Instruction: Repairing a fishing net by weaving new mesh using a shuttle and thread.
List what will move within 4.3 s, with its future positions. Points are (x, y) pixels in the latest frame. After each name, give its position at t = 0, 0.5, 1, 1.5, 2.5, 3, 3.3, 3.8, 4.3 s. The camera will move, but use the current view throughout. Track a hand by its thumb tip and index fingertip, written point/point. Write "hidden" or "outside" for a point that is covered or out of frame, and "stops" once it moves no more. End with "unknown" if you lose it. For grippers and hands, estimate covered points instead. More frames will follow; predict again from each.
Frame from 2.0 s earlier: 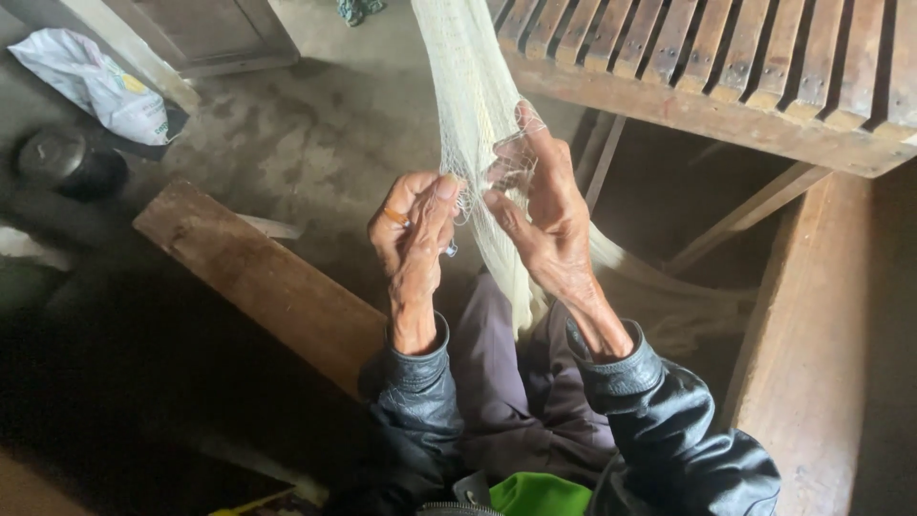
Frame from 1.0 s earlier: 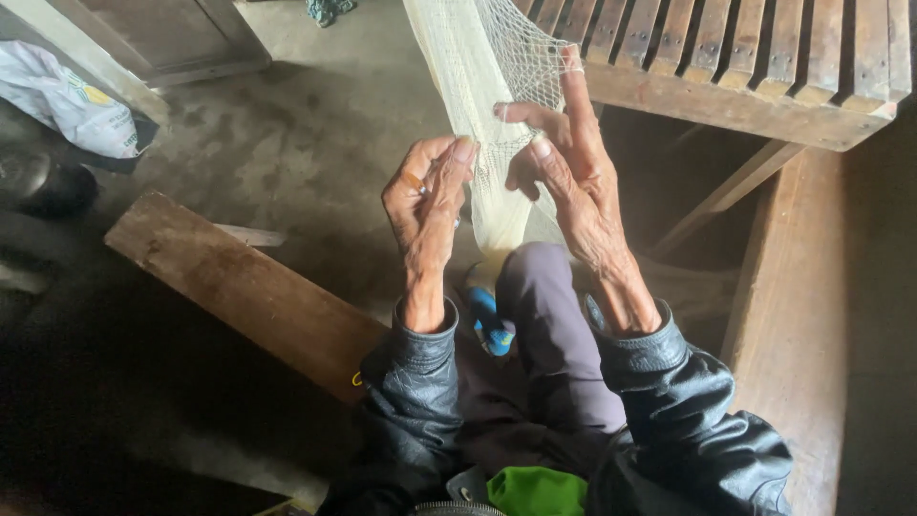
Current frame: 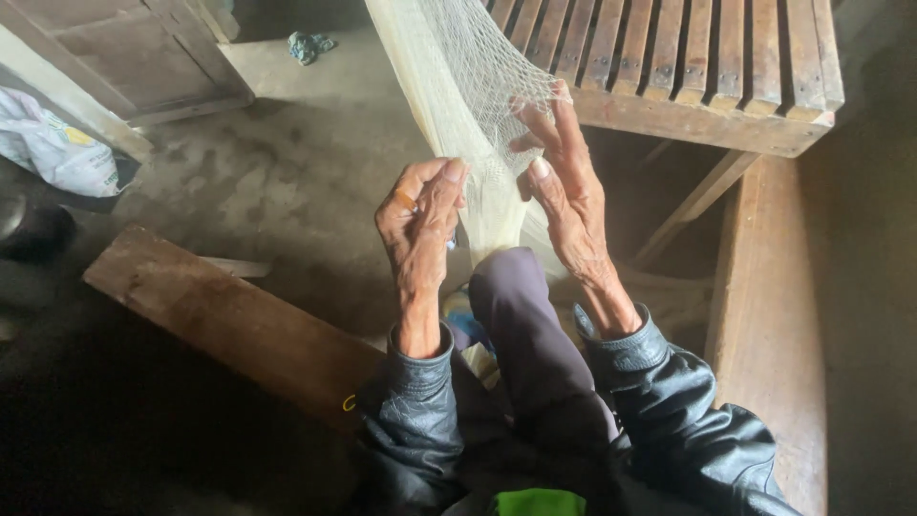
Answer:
white fishing net: (476, 107) (501, 105) (464, 102) (488, 118) (444, 84) (438, 84) (426, 102) (422, 97) (411, 104)
orange netting shuttle: (411, 205) (434, 203) (423, 237) (446, 259) (360, 214) (389, 194) (377, 200) (381, 215) (373, 224)
left hand: (457, 168)/(461, 170) (482, 167)/(485, 171) (478, 201)/(466, 192) (499, 217)/(484, 200) (381, 164)/(384, 152) (441, 154)/(429, 151) (405, 165)/(401, 160) (418, 188)/(410, 176) (410, 187)/(406, 185)
right hand: (534, 165)/(562, 95) (542, 182)/(600, 106) (518, 166)/(563, 92) (545, 203)/(581, 133) (485, 198)/(517, 116) (455, 174)/(494, 115) (461, 168)/(489, 119) (450, 158)/(481, 105) (425, 188)/(472, 108)

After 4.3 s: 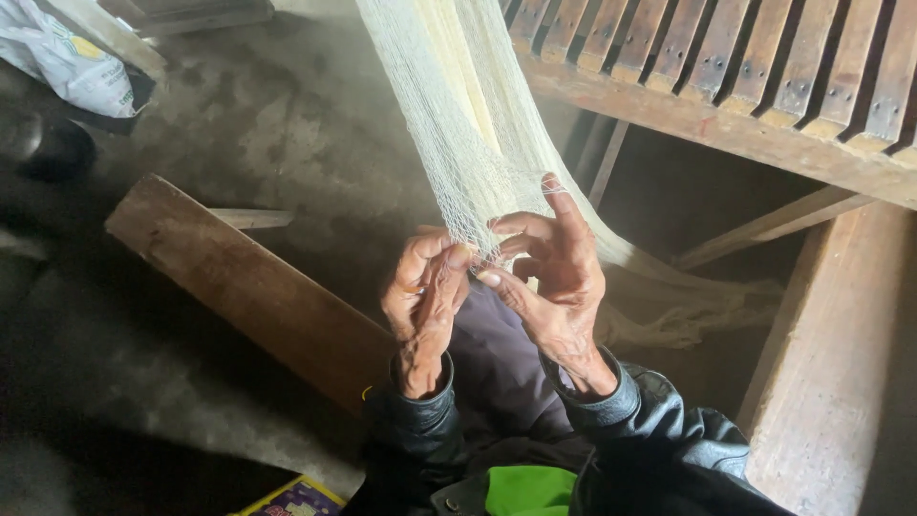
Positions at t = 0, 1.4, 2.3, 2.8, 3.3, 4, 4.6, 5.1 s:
white fishing net: (476, 151) (461, 180) (535, 175) (563, 173) (569, 174) (568, 158) (591, 165) (599, 165)
orange netting shuttle: (414, 290) (392, 290) (433, 292) (471, 283) (515, 340) (549, 355) (533, 330) (552, 343)
left hand: (462, 248)/(457, 241) (423, 247)/(418, 245) (492, 250)/(481, 245) (538, 246)/(526, 240) (582, 291)/(567, 259) (616, 335)/(616, 322) (591, 297)/(590, 282) (649, 334)/(649, 324)
right hand: (482, 268)/(558, 178) (512, 274)/(507, 249) (665, 223)/(661, 217) (687, 238)/(683, 233) (707, 248)/(700, 240) (700, 244)/(705, 240) (716, 261)/(710, 255) (718, 259)/(723, 253)

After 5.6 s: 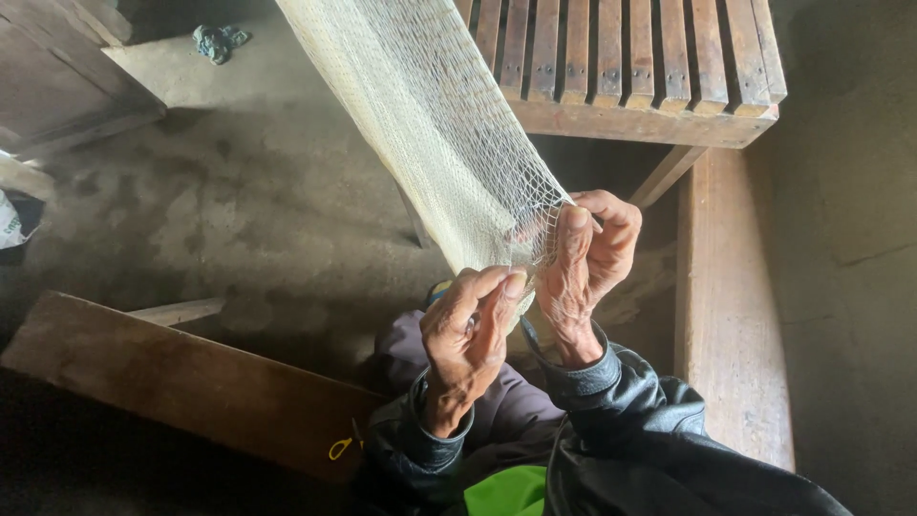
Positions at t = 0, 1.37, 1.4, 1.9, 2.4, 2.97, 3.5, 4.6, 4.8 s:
white fishing net: (456, 158) (444, 166) (446, 167) (448, 173) (446, 176) (439, 183) (457, 184) (449, 184) (448, 186)
orange netting shuttle: (470, 324) (419, 270) (421, 269) (406, 305) (430, 273) (414, 284) (406, 301) (417, 324) (418, 328)
left hand: (515, 281)/(516, 268) (458, 250)/(468, 241) (462, 253)/(471, 250) (452, 258)/(454, 248) (454, 254)/(476, 242) (468, 254)/(466, 243) (465, 261)/(462, 256) (467, 283)/(469, 272) (459, 283)/(463, 264)
right hand: (579, 212)/(579, 207) (557, 226)/(555, 219) (554, 226)/(552, 220) (564, 232)/(561, 223) (555, 224)/(553, 218) (547, 231)/(548, 221) (574, 229)/(574, 222) (503, 255)/(510, 260) (503, 261)/(512, 263)

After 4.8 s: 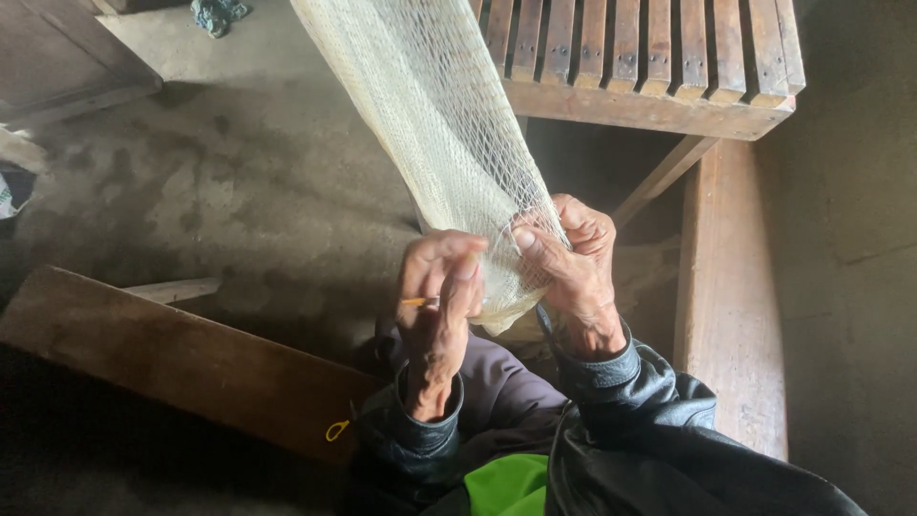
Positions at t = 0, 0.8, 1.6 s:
orange netting shuttle: (424, 302) (479, 266) (496, 239)
left hand: (466, 258)/(471, 239) (469, 274)/(487, 231) (486, 254)/(490, 233)
right hand: (512, 236)/(520, 239) (534, 228)/(532, 239) (524, 228)/(520, 231)

